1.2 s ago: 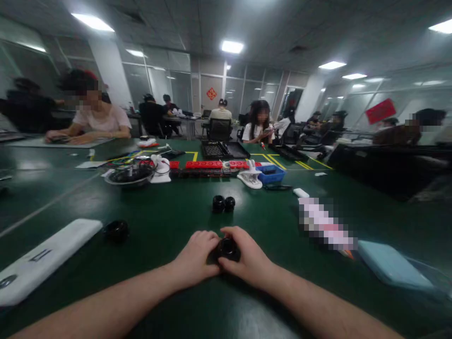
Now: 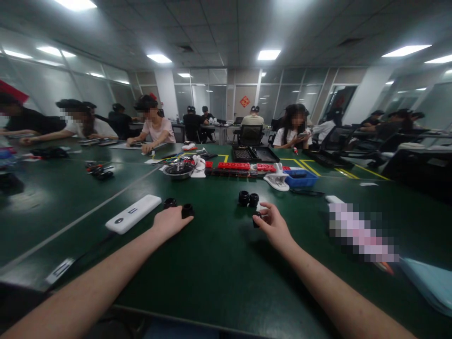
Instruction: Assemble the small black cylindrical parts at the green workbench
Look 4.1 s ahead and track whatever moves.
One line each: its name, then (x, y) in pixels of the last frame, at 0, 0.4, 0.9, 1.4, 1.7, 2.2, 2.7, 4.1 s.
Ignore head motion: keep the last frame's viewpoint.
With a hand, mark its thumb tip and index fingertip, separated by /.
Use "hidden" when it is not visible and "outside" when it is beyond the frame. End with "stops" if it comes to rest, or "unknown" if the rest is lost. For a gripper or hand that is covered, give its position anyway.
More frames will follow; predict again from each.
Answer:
black ring cap: (257, 220) (260, 212) (239, 239) (197, 207) (181, 195) (185, 205) stops
black cylindrical fitting with ring: (244, 198) (244, 198) (244, 198) (244, 198) (244, 198) (244, 198) (244, 198) (242, 219)
left hand: (193, 215)/(184, 215) (222, 232)/(215, 222) (237, 256)/(250, 240) unknown
right hand: (254, 215)/(260, 205) (257, 217)/(266, 197) (242, 253)/(238, 217) (247, 231)/(245, 211) (247, 230)/(244, 214) (247, 232)/(243, 219) (247, 231)/(242, 220) (255, 224)/(251, 212)

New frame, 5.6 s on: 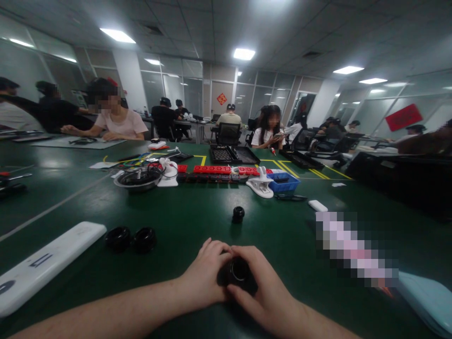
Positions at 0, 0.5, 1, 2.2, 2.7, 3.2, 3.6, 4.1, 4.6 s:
right hand: (237, 288)/(229, 250) (240, 284)/(232, 247) (239, 283)/(232, 245) stops

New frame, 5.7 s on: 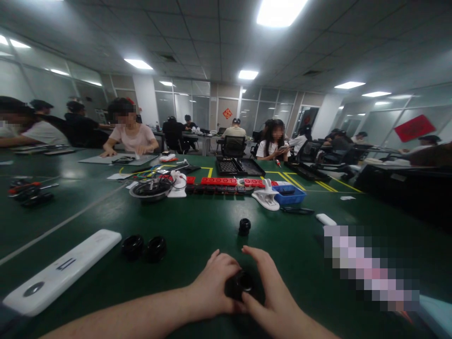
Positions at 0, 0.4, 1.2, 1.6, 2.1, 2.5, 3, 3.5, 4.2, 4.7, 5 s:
left hand: (244, 315)/(244, 282) (244, 316)/(246, 278) (242, 308)/(243, 273) (242, 315)/(244, 282) (242, 310)/(243, 282) (241, 308)/(243, 280) (242, 309)/(243, 278) (243, 309)/(243, 278) (242, 307)/(242, 278) (243, 307)/(249, 271) (242, 309)/(244, 280)
right hand: (251, 296)/(244, 253) (247, 299)/(239, 255) (249, 299)/(241, 254) (244, 289)/(244, 253) (245, 289)/(247, 251) (249, 293)/(243, 254) (251, 299)/(241, 256) (254, 298)/(242, 257) (252, 301)/(243, 257) (254, 304)/(242, 255) (248, 288)/(246, 248)

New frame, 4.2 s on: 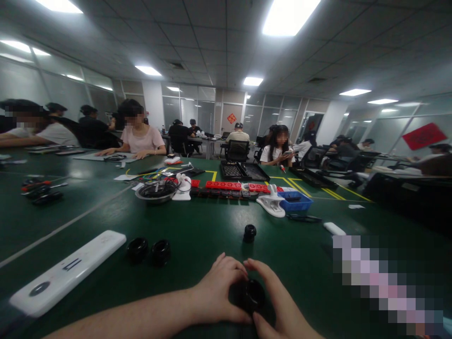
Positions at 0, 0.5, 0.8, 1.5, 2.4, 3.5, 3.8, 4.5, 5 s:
left hand: (248, 320)/(248, 288) (249, 320)/(255, 280) (248, 321)/(250, 290) stops
right hand: (259, 314)/(250, 265) (261, 317)/(248, 263) (255, 299)/(253, 256) (258, 305)/(248, 262) (253, 302)/(251, 259) (257, 302)/(249, 264) stops

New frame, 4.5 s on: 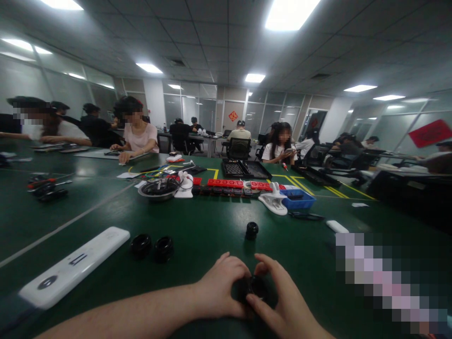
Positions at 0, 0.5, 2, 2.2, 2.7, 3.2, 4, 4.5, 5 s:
right hand: (260, 295)/(255, 259) (260, 297)/(253, 260) (263, 297)/(254, 260) (257, 297)/(253, 260) (260, 299)/(253, 262) (258, 297)/(254, 259) (262, 309)/(246, 269) (265, 312)/(246, 268) (265, 312)/(247, 270)

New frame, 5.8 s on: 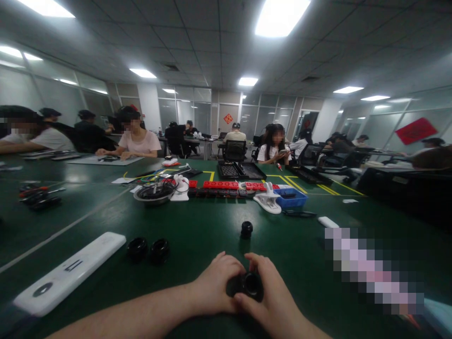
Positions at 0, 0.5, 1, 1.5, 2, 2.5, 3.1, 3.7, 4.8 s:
right hand: (248, 295)/(244, 260) (249, 293)/(246, 255) (249, 293)/(247, 254) (251, 292)/(247, 257) (254, 302)/(241, 263) (254, 299)/(241, 262) (254, 298)/(243, 260) (252, 288)/(246, 259) (250, 291)/(245, 262)

